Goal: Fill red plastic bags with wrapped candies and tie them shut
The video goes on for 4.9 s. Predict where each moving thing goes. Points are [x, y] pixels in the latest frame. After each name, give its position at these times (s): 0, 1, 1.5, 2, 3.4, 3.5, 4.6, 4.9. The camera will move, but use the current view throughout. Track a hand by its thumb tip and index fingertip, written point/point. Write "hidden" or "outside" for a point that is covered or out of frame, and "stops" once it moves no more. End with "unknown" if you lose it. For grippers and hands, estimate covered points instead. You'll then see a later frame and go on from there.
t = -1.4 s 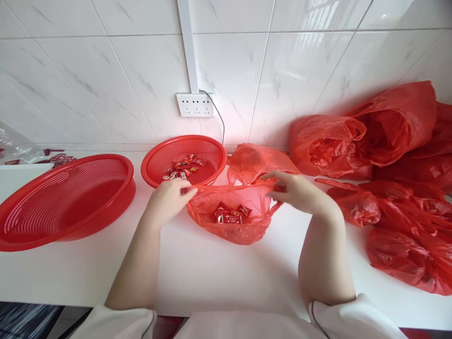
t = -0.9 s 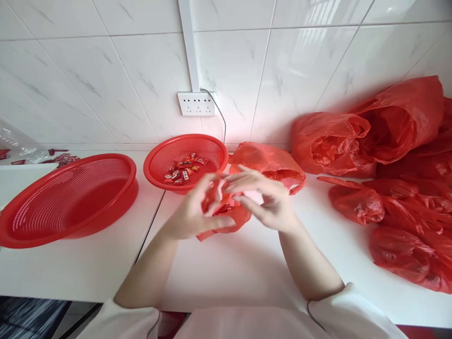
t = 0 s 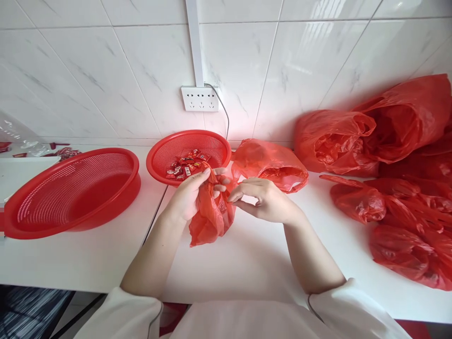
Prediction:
small red plastic bag of candies: [211, 213] [224, 213] [233, 201] [237, 209] [437, 204] stops
wide translucent red plastic bag: [270, 164] [270, 164] [270, 164] [270, 164] [270, 164] [271, 158] [289, 164] [281, 185]
crumpled bunch of red plastic bags: [282, 178] [282, 178] [282, 178] [282, 178] [282, 178] [289, 171] [298, 210] [277, 221]
red plastic bag with handles: hidden hidden hidden hidden hidden hidden [322, 174] [353, 170]
left hand: [211, 168]/[224, 174] [211, 181]/[215, 198] [194, 175]/[189, 193] [225, 192]/[228, 192] [227, 193]/[227, 198] [233, 201]/[241, 204] [283, 200]/[287, 175] [267, 198]/[267, 198]
right hand: [238, 204]/[232, 205] [248, 171]/[252, 185] [324, 140]/[312, 167] [239, 197]/[240, 177] [278, 180]/[270, 174] [263, 172]/[259, 162] [354, 137]/[335, 162] outside/[429, 167]

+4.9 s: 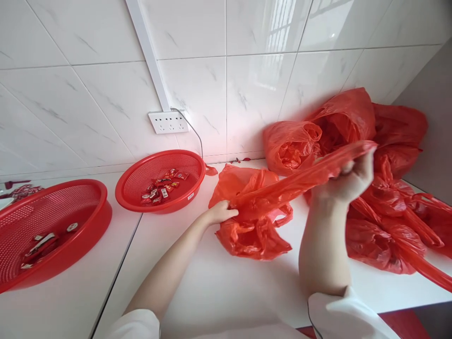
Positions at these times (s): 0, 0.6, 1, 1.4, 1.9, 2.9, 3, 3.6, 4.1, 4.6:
crumpled bunch of red plastic bags: [251, 237] [239, 153] [217, 176] stops
red plastic bag with handles: [304, 179] [374, 171] [276, 197] [212, 223] [191, 265] [170, 254] [178, 249] [190, 248] [203, 239] [202, 233]
left hand: [241, 214]/[242, 214] [238, 159]/[226, 151] [265, 195]/[266, 186] [190, 204]/[197, 214] [185, 253]/[187, 261] [191, 265]/[191, 251] [195, 267]/[198, 245] [198, 247]/[201, 238] [195, 254]/[193, 251] [184, 253]/[198, 239]
right hand: [365, 146]/[353, 172] [394, 168]/[413, 174] [288, 175]/[276, 174] [243, 217]/[245, 224] [216, 236]/[207, 228] [209, 257]/[211, 263] [199, 275]/[202, 277] [218, 236]/[210, 228] [232, 224]/[236, 213] [234, 207]/[227, 198]

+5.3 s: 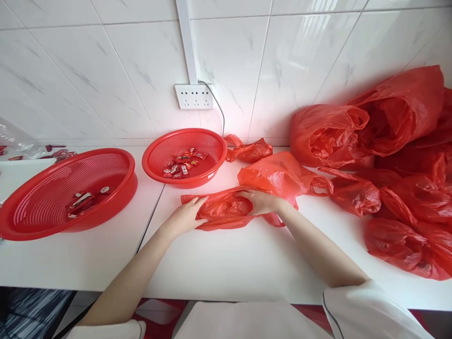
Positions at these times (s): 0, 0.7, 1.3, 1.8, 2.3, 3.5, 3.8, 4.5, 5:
red plastic bag with handles: [225, 209] [212, 201] stops
smaller red plastic colander: [184, 157] [183, 156] [193, 141] [203, 140] hidden [166, 132] [166, 132] [180, 131] [172, 129]
large red and gold candy packets: hidden hidden [203, 165] [203, 165] [212, 158] [237, 188] [221, 209] [221, 214] [228, 208]
left hand: [207, 218]/[210, 197] [187, 180]/[192, 177] [198, 192]/[202, 187] [206, 196]/[205, 187] unknown

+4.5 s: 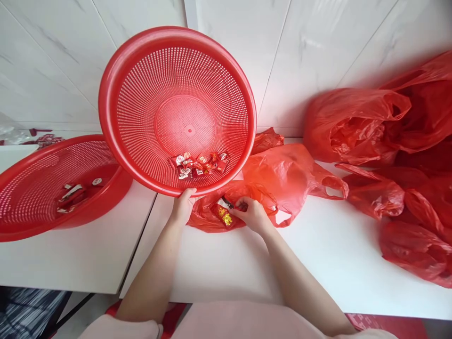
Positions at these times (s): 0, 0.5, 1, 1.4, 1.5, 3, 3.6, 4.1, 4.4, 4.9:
smaller red plastic colander: [180, 115] [169, 112] [170, 108] [170, 107] [171, 107] [186, 123] [185, 123] [226, 130] [203, 125] [156, 121]
large red and gold candy packets: [226, 214] [236, 208] [235, 217] [234, 222] [232, 218] [223, 207] stops
left hand: [197, 187]/[200, 180] [194, 186]/[195, 175] [194, 187]/[195, 174] [194, 187]/[195, 176] [194, 187]/[196, 177] [200, 189]/[203, 181] [199, 189]/[203, 182] [219, 200]/[218, 181] [209, 196]/[212, 187] [184, 184]/[190, 176]
right hand: [230, 209]/[238, 208] [241, 197]/[242, 197] [237, 200]/[236, 200] [235, 201]/[231, 208] [236, 199]/[231, 198] [221, 189]/[214, 189] [230, 188]/[221, 195] [197, 201]/[199, 180] [212, 200]/[203, 196] [222, 195]/[215, 191]

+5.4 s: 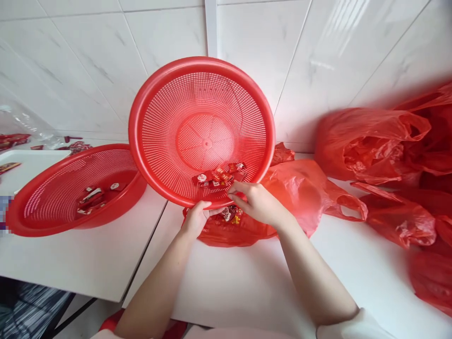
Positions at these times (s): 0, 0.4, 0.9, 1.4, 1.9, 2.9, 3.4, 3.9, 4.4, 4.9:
smaller red plastic colander: [203, 135] [244, 141] [241, 151] [217, 144] [185, 135] [207, 137] [205, 135] [211, 137] [207, 136] [212, 143]
red candy with round white label: [202, 178] [202, 178] [221, 195] [222, 210] [224, 230] stops
red and white wrapped candy: hidden hidden hidden hidden hidden [234, 188] [248, 213] stops
dark red and gold wrapped candy: hidden hidden hidden hidden hidden hidden [229, 187] [232, 193] [247, 230] [247, 230]
red, black and white wrapped candy: hidden hidden hidden hidden hidden hidden hidden hidden [236, 183] [230, 200]
left hand: [211, 201]/[216, 193] [229, 214]/[232, 200] [224, 211]/[228, 198] [212, 202]/[215, 191] [201, 195]/[206, 189] [211, 200]/[214, 190] [214, 201]/[217, 192] [214, 202]/[219, 195] stops
right hand: [234, 196]/[228, 197] [227, 197]/[223, 179] [224, 201]/[221, 197] [241, 181]/[236, 175] [241, 191]/[233, 189] [239, 188]/[236, 191] [235, 191]/[232, 183] [236, 194]/[231, 197] [235, 193]/[234, 180] [235, 211]/[225, 199]

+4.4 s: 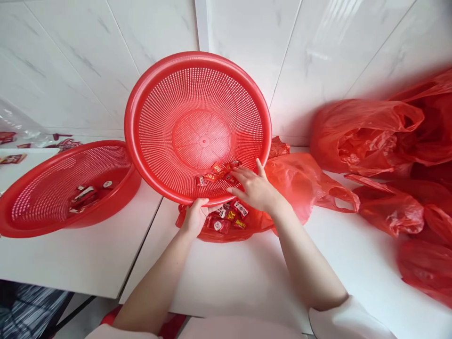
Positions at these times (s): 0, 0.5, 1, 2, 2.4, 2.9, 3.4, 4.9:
smaller red plastic colander: [199, 131] [205, 138] [183, 134] [214, 129] [205, 124] [191, 126] [196, 127] [199, 124]
red, black and white wrapped candy: [230, 178] [224, 196] [236, 191] hidden hidden [232, 203] [232, 203] hidden
red and orange wrapped candy: hidden hidden hidden [220, 178] [231, 180] [237, 217] stops
right hand: [229, 189]/[228, 175] [229, 206]/[220, 195] [235, 186]/[242, 195] [223, 190]/[219, 179] [232, 186]/[229, 185] [242, 184]/[230, 175] [235, 199]/[226, 187] [226, 186]/[226, 197]

